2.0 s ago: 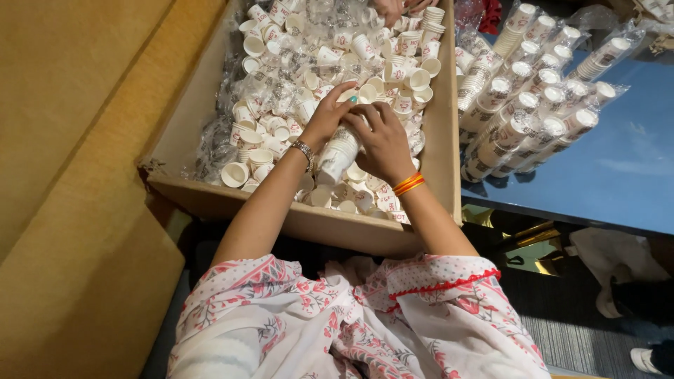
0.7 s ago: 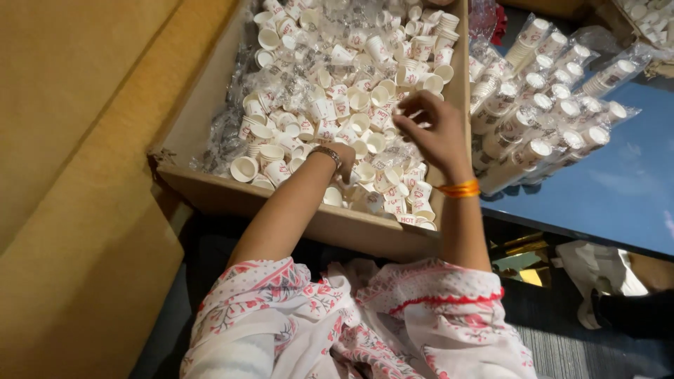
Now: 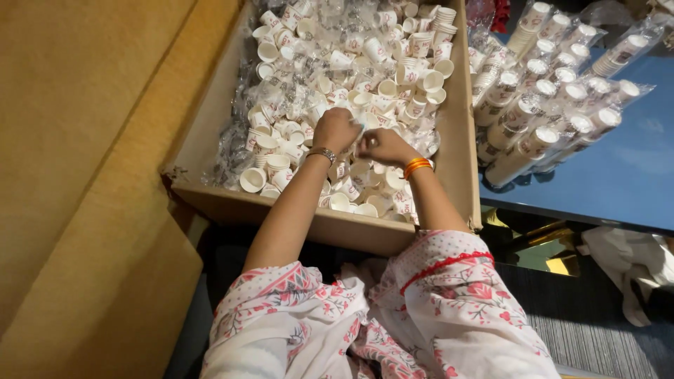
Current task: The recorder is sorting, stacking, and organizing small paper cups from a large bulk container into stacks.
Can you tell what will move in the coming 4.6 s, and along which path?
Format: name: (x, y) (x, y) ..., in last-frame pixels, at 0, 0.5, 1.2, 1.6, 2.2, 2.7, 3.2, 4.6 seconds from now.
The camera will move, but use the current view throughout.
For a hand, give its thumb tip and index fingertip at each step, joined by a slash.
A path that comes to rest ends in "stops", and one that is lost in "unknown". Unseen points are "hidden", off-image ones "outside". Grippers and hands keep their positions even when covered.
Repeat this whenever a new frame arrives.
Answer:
stack of white paper cups with red print: (358, 137) (371, 135) (362, 164) (364, 163) (375, 133) (372, 123) hidden (386, 138)
left hand: (358, 123)/(349, 122) (374, 122)/(375, 132) (349, 183)/(349, 154) (355, 179)/(357, 160) (367, 156)/(383, 119) (370, 158)/(377, 133) (367, 126)/(377, 122) (389, 157)/(390, 116)
right hand: (361, 155)/(369, 152) (365, 137)/(373, 105) (369, 181)/(366, 157) (365, 178)/(361, 156) (365, 142)/(376, 119) (383, 115)/(384, 96) (330, 169)/(337, 168) (405, 121)/(396, 121)

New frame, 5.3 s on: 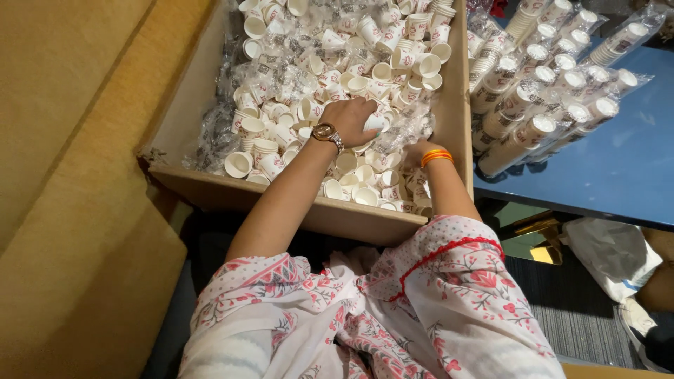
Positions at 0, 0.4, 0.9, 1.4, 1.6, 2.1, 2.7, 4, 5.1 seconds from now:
stack of white paper cups with red print: (371, 122) (369, 119) (373, 102) (391, 108) (396, 99) (401, 98) (386, 111) (377, 124) (377, 127)
left hand: (375, 133)/(370, 110) (375, 128)/(370, 107) (380, 106)/(371, 92) (384, 134)/(386, 92) (384, 136)/(385, 77) (353, 130)/(349, 99) (282, 154)/(273, 135) (271, 160)/(252, 136) (363, 138)/(371, 115)
right hand: (406, 171)/(402, 149) (405, 161)/(412, 148) (397, 113)/(407, 92) (396, 120)/(402, 89) (391, 116)/(404, 85) (392, 110)/(391, 92) (380, 129)/(383, 107) (378, 143)/(382, 114) (368, 137)/(374, 119)

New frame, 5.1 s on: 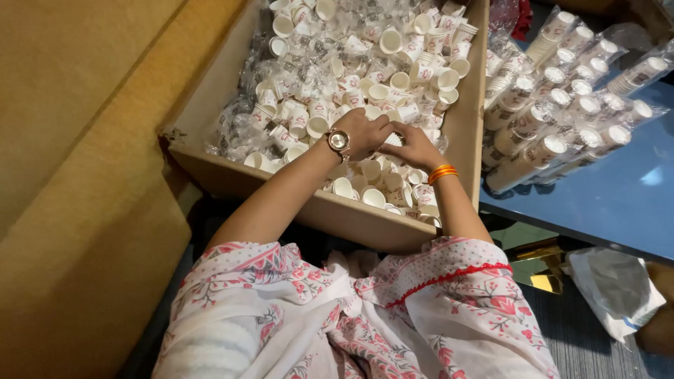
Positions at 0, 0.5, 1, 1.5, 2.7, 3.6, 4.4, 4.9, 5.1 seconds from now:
stack of white paper cups with red print: (391, 139) (399, 121) (396, 124) (393, 130) (390, 141) (383, 145) (387, 130) (386, 135) (386, 136)
short stack of white paper cups: hidden hidden hidden hidden hidden hidden hidden (317, 131) (311, 145)
left hand: (375, 148)/(386, 127) (318, 92)/(319, 77) (336, 147)/(334, 115) (339, 143)/(334, 106) (351, 147)/(361, 124) (361, 147)/(366, 121) (278, 132)/(262, 102) (318, 143)/(312, 115) (312, 164)/(313, 140)
right hand: (380, 148)/(388, 131) (394, 136)/(408, 115) (395, 143)/(405, 119) (394, 146)/(404, 120) (392, 157)/(399, 132) (395, 158)/(402, 136) (388, 149)/(397, 126) (389, 155)/(398, 130) (388, 155)/(398, 131)

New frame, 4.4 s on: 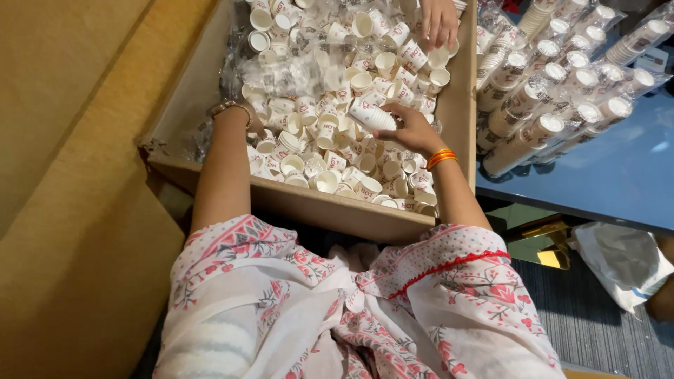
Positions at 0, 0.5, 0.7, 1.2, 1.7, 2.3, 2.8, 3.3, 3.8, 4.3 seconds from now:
stack of white paper cups with red print: (373, 116) (373, 121) (372, 122) (374, 118) (374, 128) (372, 101) (390, 98) (411, 90) (408, 107) (437, 86)
short stack of white paper cups: hidden (303, 123) (298, 138) (319, 113) (343, 119) hidden hidden hidden hidden hidden
left hand: (263, 128)/(244, 99) (304, 136)/(296, 107) (300, 157)/(299, 133) (315, 134)/(313, 105) (345, 134)/(342, 99) (338, 109)/(333, 60) (370, 89)/(375, 61) (371, 105)/(361, 91) (382, 104)/(413, 64) (392, 173)/(401, 159)
right hand: (375, 136)/(383, 110) (377, 142)/(384, 115) (376, 142)/(385, 116) (378, 140)/(387, 112) (373, 146)/(379, 117) (379, 120)/(390, 87) (386, 124)/(399, 98) (403, 114)/(422, 92) (401, 132)/(417, 105) (423, 111)/(447, 94)

